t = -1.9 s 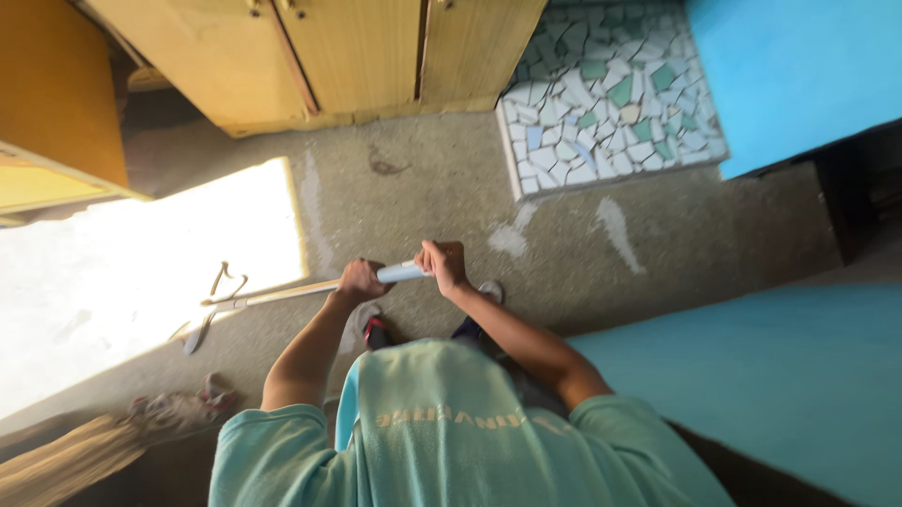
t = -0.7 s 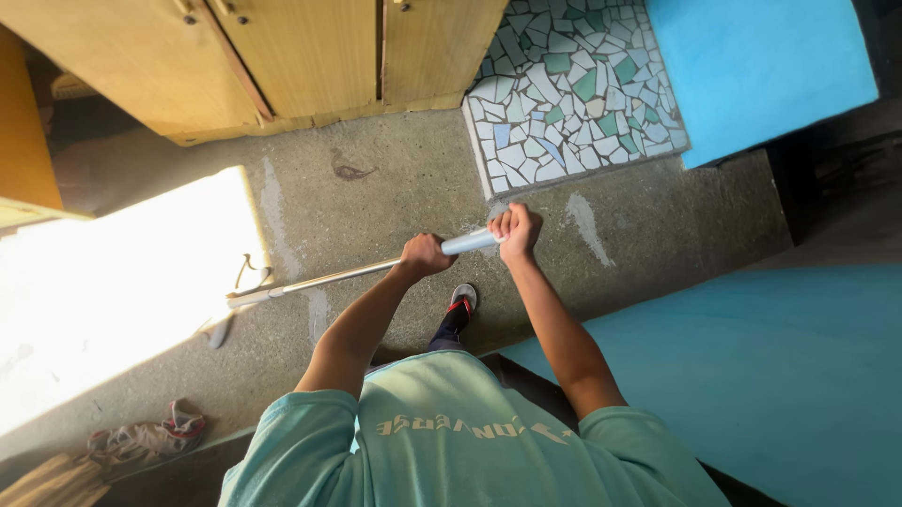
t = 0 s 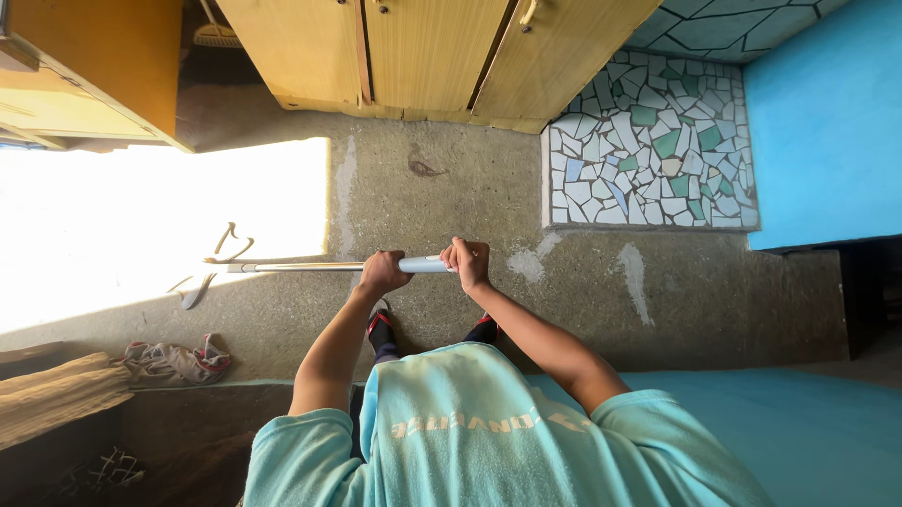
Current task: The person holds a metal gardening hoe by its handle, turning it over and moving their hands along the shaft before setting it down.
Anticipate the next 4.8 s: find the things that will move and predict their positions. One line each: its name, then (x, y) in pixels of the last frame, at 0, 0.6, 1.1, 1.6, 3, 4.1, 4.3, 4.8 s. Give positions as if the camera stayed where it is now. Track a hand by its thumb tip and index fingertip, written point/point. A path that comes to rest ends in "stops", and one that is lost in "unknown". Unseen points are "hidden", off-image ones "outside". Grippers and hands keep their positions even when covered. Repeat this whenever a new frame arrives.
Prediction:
long metal-shafted hoe with pale blue grip: (333, 266) (370, 268) (393, 278) (351, 272) (383, 282) (306, 294) stops
left hand: (412, 268)/(404, 265) (455, 270)/(450, 264) (483, 285)/(475, 278) (439, 275)/(429, 269) (431, 280)/(429, 271) (367, 293)/(356, 277) (356, 298)/(345, 283) (368, 292)/(364, 283)
right hand: (456, 238)/(463, 264) (510, 234)/(509, 260) (537, 249)/(533, 274) (480, 246)/(482, 272) (515, 242)/(517, 261) (421, 296)/(417, 277) (408, 306)/(404, 287) (421, 299)/(418, 285)

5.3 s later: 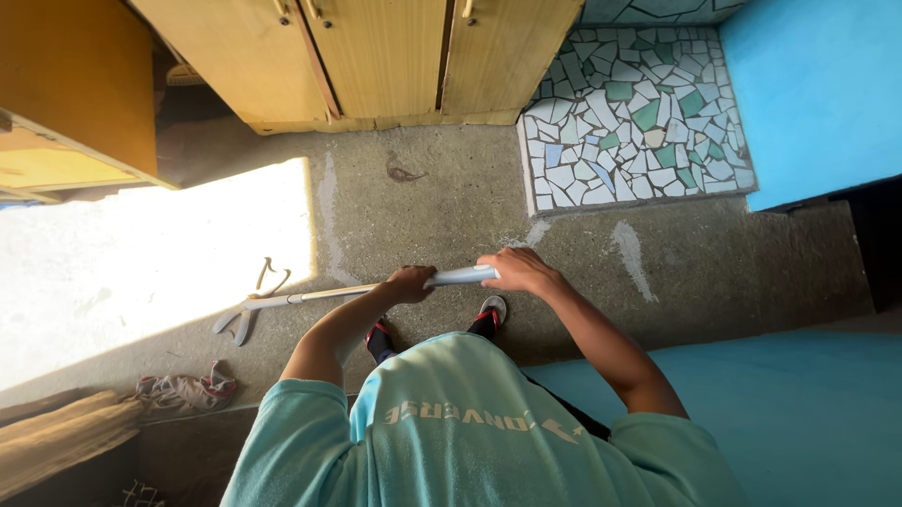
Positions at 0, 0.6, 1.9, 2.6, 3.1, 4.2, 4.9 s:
long metal-shafted hoe with pale blue grip: (364, 289) (339, 283) (301, 305) (315, 293) (249, 314) (355, 292) (262, 313)
left hand: (434, 290)/(436, 274) (426, 276)/(420, 265) (382, 291)/(381, 284) (396, 286)/(393, 278) (327, 305)/(324, 296) (441, 292)/(438, 283) (342, 308)/(336, 298)
right hand: (484, 286)/(479, 270) (453, 274)/(452, 259) (409, 290)/(410, 277) (426, 288)/(426, 272) (352, 313)/(356, 297) (476, 292)/(473, 279) (371, 314)/(372, 299)

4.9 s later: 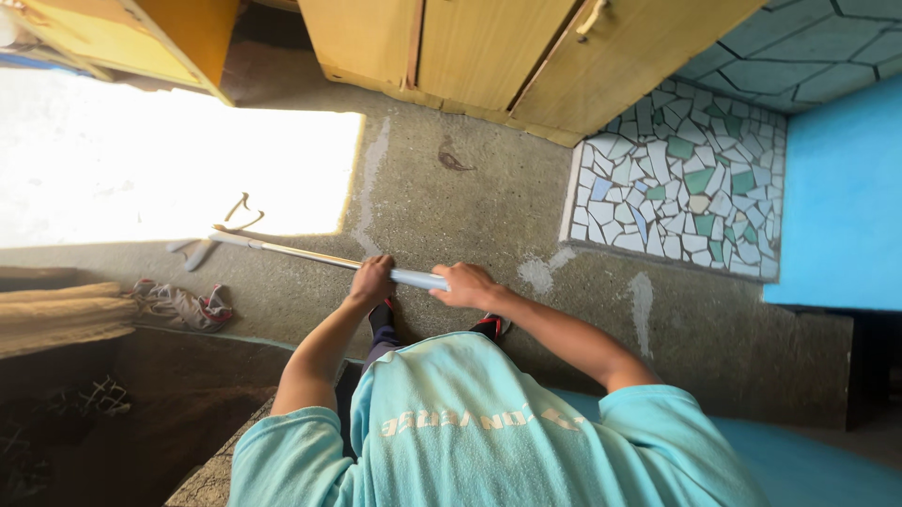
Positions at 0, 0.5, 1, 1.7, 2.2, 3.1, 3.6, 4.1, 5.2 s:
long metal-shafted hoe with pale blue grip: (327, 259) (308, 258) (370, 258) (405, 274) (393, 262) (368, 238) (411, 206) (370, 196) (370, 175)
left hand: (396, 277)/(394, 266) (376, 276)/(375, 266) (435, 270)/(431, 262) (476, 297)/(474, 288) (451, 279)/(448, 268) (415, 244)/(419, 237) (446, 223)/(449, 217) (412, 207)/(411, 189) (418, 166)/(407, 173)
right hand: (434, 293)/(437, 279) (419, 300)/(417, 277) (483, 281)/(483, 265) (526, 315)/(531, 299) (513, 298)/(515, 278) (470, 256)/(474, 245) (507, 246)/(509, 227) (429, 213)/(433, 196) (448, 156)/(447, 176)

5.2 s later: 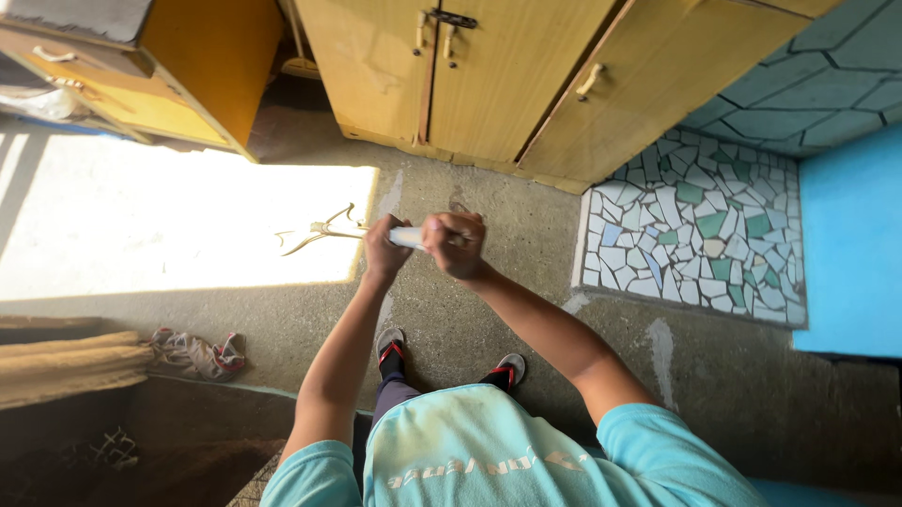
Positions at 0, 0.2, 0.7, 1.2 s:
long metal-shafted hoe with pale blue grip: (366, 237) (416, 247) (435, 284) (422, 285)
left hand: (414, 224)/(404, 231) (465, 255)/(457, 251) (479, 311)/(477, 294) (461, 314)/(460, 294)
right hand: (437, 220)/(437, 238) (521, 241)/(513, 261) (536, 309)/(531, 326) (500, 328)/(492, 321)

